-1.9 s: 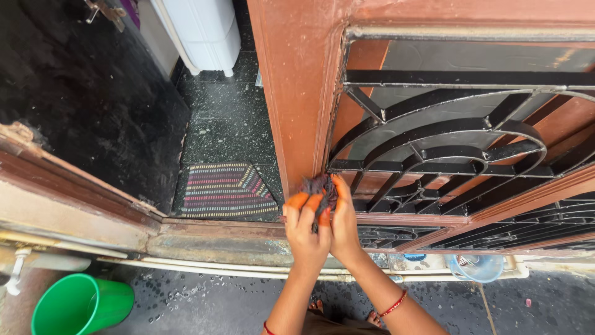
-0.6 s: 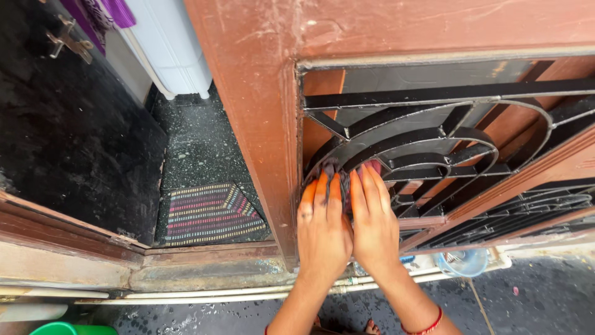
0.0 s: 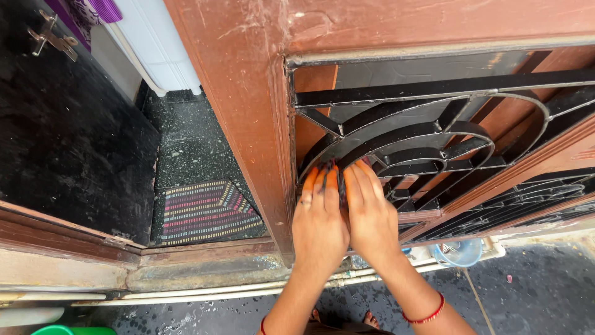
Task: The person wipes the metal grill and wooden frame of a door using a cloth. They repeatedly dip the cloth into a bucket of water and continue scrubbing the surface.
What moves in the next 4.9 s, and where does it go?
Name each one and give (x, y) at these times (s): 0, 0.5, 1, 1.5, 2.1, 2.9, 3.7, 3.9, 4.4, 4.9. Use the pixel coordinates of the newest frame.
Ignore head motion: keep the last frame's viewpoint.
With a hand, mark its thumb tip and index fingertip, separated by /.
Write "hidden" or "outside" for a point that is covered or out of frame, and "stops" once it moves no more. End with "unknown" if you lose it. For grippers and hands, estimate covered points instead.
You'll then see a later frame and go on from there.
dark grey and maroon cloth: (341, 181) (371, 196) (378, 187) (399, 191) (404, 185) (422, 174) (435, 191) (428, 196) (405, 220) (393, 204)
left hand: (336, 203)/(328, 172) (369, 231)/(366, 200) (370, 203)/(366, 169) (391, 229)/(392, 198) (400, 219)/(397, 191) (424, 198)/(414, 172) (443, 204)/(427, 182) (429, 212)/(419, 191) (403, 244)/(401, 222) (384, 223)/(385, 206)
right hand: (347, 203)/(350, 166) (372, 224)/(376, 196) (383, 198)/(382, 173) (408, 220)/(402, 192) (414, 213)/(411, 183) (432, 191)/(432, 160) (437, 201)/(447, 188) (432, 205)/(440, 190) (414, 238)/(412, 223) (405, 216)/(405, 201)

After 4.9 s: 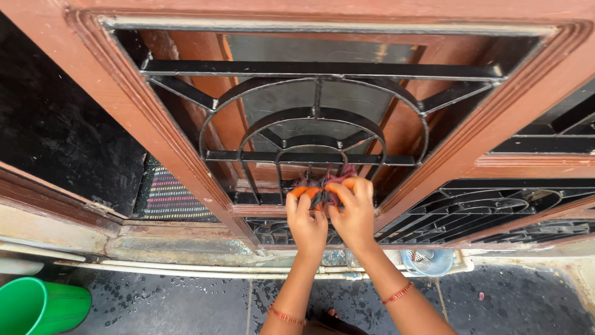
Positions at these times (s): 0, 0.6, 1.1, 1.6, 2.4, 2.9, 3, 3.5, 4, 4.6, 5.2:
dark grey and maroon cloth: (324, 191) (316, 206) (284, 186) (283, 212) (283, 210) (256, 198) (259, 197) (262, 209) (321, 216) (419, 220) (417, 219)
left hand: (315, 208)/(316, 192) (308, 216)/(308, 203) (280, 195)/(275, 181) (274, 223)/(279, 206) (279, 217)/(283, 200) (252, 212)/(249, 199) (254, 211)/(255, 195) (259, 229)/(260, 216) (319, 234)/(319, 222) (411, 233)/(416, 222) (402, 232)/(409, 220)
right hand: (333, 203)/(332, 188) (324, 218)/(325, 201) (290, 195)/(290, 179) (290, 222)/(288, 212) (289, 220)/(291, 205) (265, 215)/(265, 198) (266, 211)/(266, 199) (272, 229)/(267, 217) (330, 229)/(330, 222) (428, 235)/(428, 226) (417, 229)/(422, 221)

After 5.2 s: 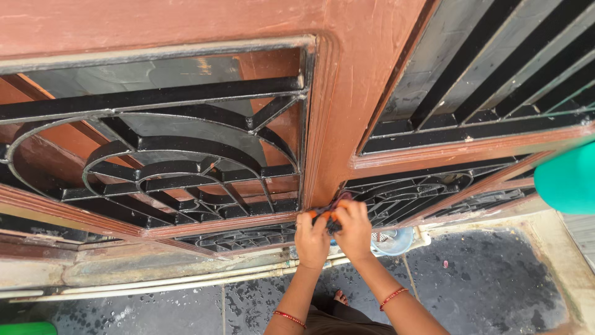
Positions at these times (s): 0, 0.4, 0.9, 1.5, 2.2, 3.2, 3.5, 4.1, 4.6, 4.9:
dark grey and maroon cloth: (332, 212) (335, 207) (345, 201) (339, 198) (351, 202) (371, 199) (350, 205) (331, 194) (328, 210) (332, 213)
left hand: (322, 227)/(325, 214) (327, 224)/(329, 207) (347, 223)/(338, 201) (351, 210)/(336, 192) (360, 226)/(345, 208) (367, 208)/(360, 191) (357, 212)/(340, 200) (347, 214)/(343, 206) (335, 212)/(327, 205) (337, 222)/(324, 209)
right hand: (333, 222)/(334, 215) (345, 221)/(339, 210) (358, 215)/(348, 206) (353, 206)/(345, 181) (367, 212)/(355, 197) (385, 202)/(376, 184) (361, 213)/(347, 201) (339, 213)/(334, 207) (336, 214)/(331, 204) (343, 209)/(341, 194)

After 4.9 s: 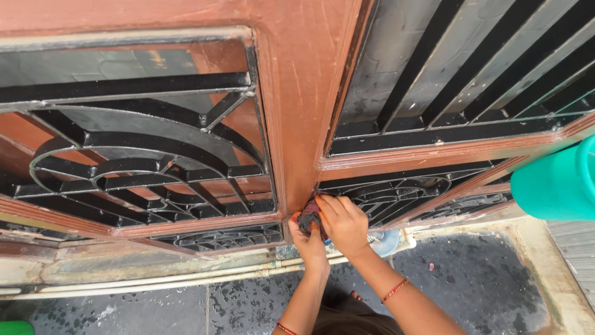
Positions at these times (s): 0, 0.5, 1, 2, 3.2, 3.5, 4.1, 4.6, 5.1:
dark grey and maroon cloth: (311, 216) (312, 216) (301, 225) (352, 204) (401, 199) (383, 208) (379, 199) (365, 218) (368, 216)
left hand: (317, 225)/(305, 211) (316, 226)/(309, 217) (311, 242)/(303, 231) (354, 219)/(340, 192) (388, 218)/(389, 194) (366, 221)/(363, 213) (377, 213)/(371, 189) (359, 240)/(355, 212) (363, 230)/(354, 208)
right hand: (321, 213)/(318, 198) (324, 218)/(318, 208) (310, 234)/(308, 231) (366, 214)/(356, 191) (408, 211)/(420, 185) (386, 223)/(398, 201) (382, 212)/(386, 189) (374, 235)/(374, 210) (386, 227)/(384, 207)

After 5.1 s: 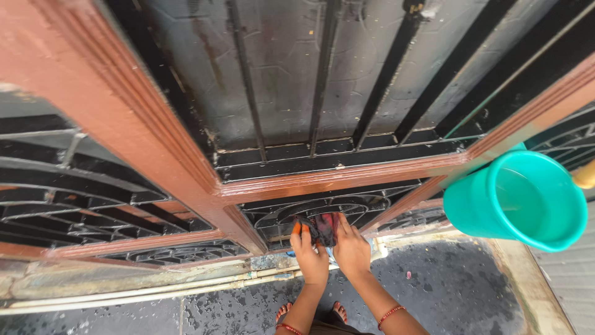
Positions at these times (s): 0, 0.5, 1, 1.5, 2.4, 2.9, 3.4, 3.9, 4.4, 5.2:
dark grey and maroon cloth: (322, 229) (348, 225) (365, 238) (375, 217) (394, 216) (383, 211) (386, 207) (346, 205) (259, 217) (276, 227)
left hand: (316, 243)/(307, 221) (345, 242)/(341, 219) (364, 253)/(357, 230) (369, 234)/(368, 210) (387, 229)/(385, 209) (376, 227)/(374, 214) (386, 224)/(379, 204) (338, 226)/(338, 198) (264, 229)/(252, 213) (294, 237)/(276, 218)
right hand: (339, 240)/(338, 221) (358, 233)/(359, 212) (369, 244)/(373, 222) (384, 231)/(386, 204) (397, 227)/(403, 205) (394, 219)/(396, 202) (397, 212)/(400, 197) (350, 204)/(356, 188) (273, 223)/(268, 201) (279, 229)/(273, 215)

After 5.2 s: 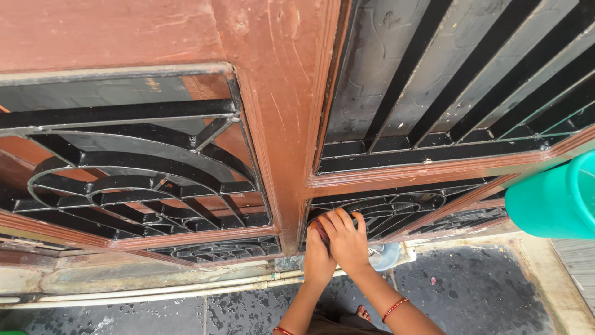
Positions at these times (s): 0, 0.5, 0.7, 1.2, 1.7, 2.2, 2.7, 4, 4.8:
dark grey and maroon cloth: (322, 229) (357, 223) (351, 223) (325, 251) (345, 177) (356, 182) (456, 174) (368, 184) (362, 174)
left hand: (338, 240)/(319, 220) (341, 239)/(347, 212) (335, 234)/(343, 212) (326, 256)/(320, 237) (337, 204)/(341, 178) (356, 199)/(345, 161) (454, 186)/(446, 147) (379, 219)/(367, 186) (345, 200)/(350, 175)
right hand: (327, 232)/(321, 217) (364, 225)/(363, 210) (351, 229)/(352, 217) (336, 257)/(329, 238) (355, 201)/(361, 177) (375, 189)/(366, 158) (465, 181)/(468, 153) (389, 194)/(393, 175) (388, 182)/(380, 149)

